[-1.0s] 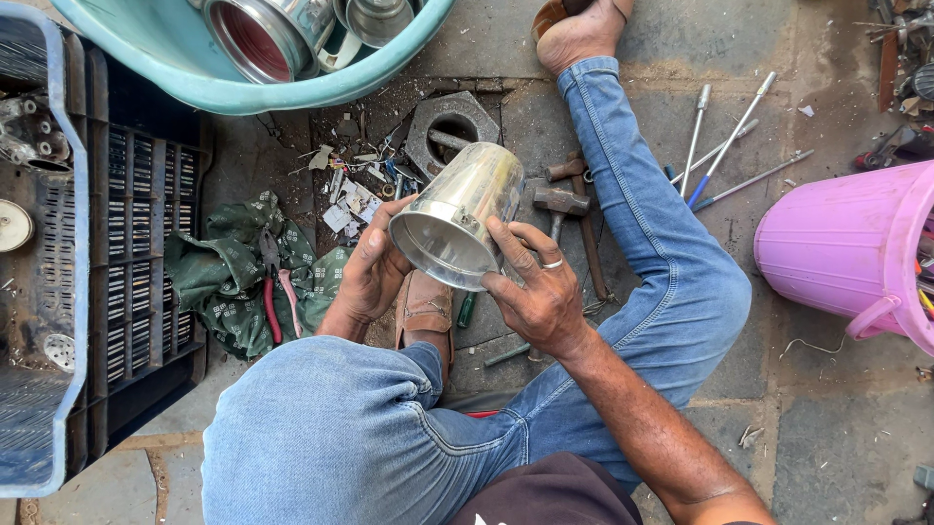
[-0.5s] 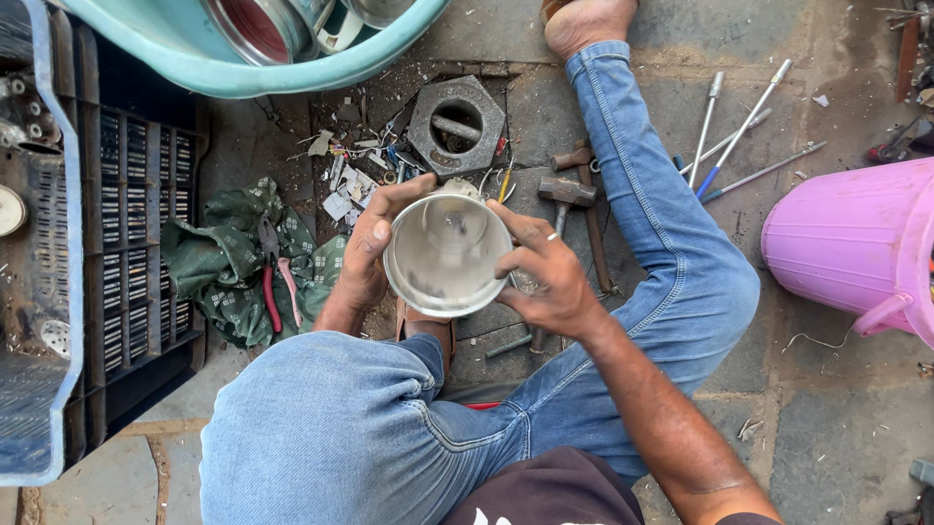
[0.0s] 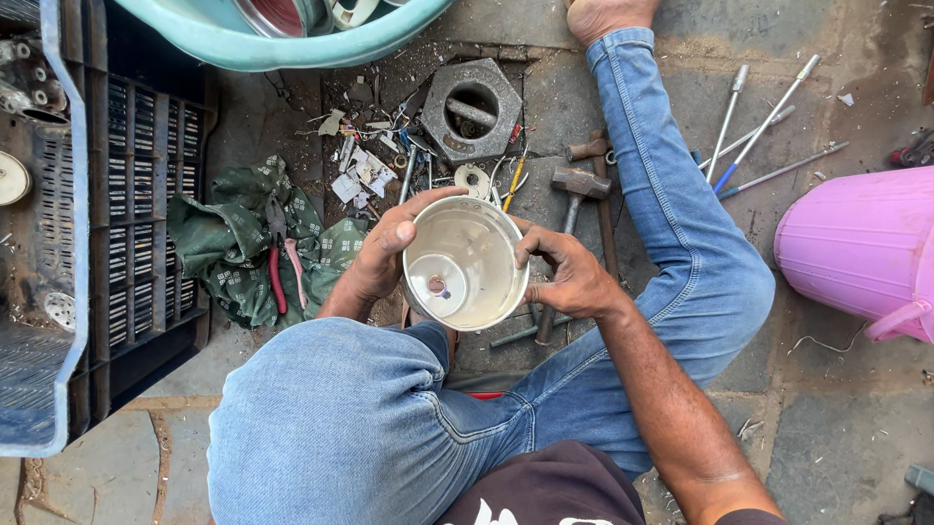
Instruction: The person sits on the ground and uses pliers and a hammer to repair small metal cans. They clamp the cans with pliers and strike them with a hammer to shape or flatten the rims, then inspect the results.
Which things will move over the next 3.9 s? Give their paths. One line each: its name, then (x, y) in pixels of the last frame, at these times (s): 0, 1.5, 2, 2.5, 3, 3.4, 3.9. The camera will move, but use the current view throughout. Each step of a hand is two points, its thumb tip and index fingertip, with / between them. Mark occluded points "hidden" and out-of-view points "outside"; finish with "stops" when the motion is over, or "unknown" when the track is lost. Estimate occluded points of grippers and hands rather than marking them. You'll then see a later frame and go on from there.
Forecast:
shiny steel can: (463, 264) (475, 265) (479, 267) (476, 263) (514, 145) hidden hidden
left hand: (409, 231)/(462, 194) (438, 236)/(461, 214) (444, 256)/(458, 220) (447, 259)/(461, 210) (392, 174)/(400, 168) (394, 193)/(400, 189) (393, 157)/(397, 147)
right hand: (513, 306)/(517, 267) (505, 266)/(533, 231) (507, 272)/(535, 237) (503, 274)/(532, 217) (542, 201)/(537, 159) outside (524, 214)/(527, 190)

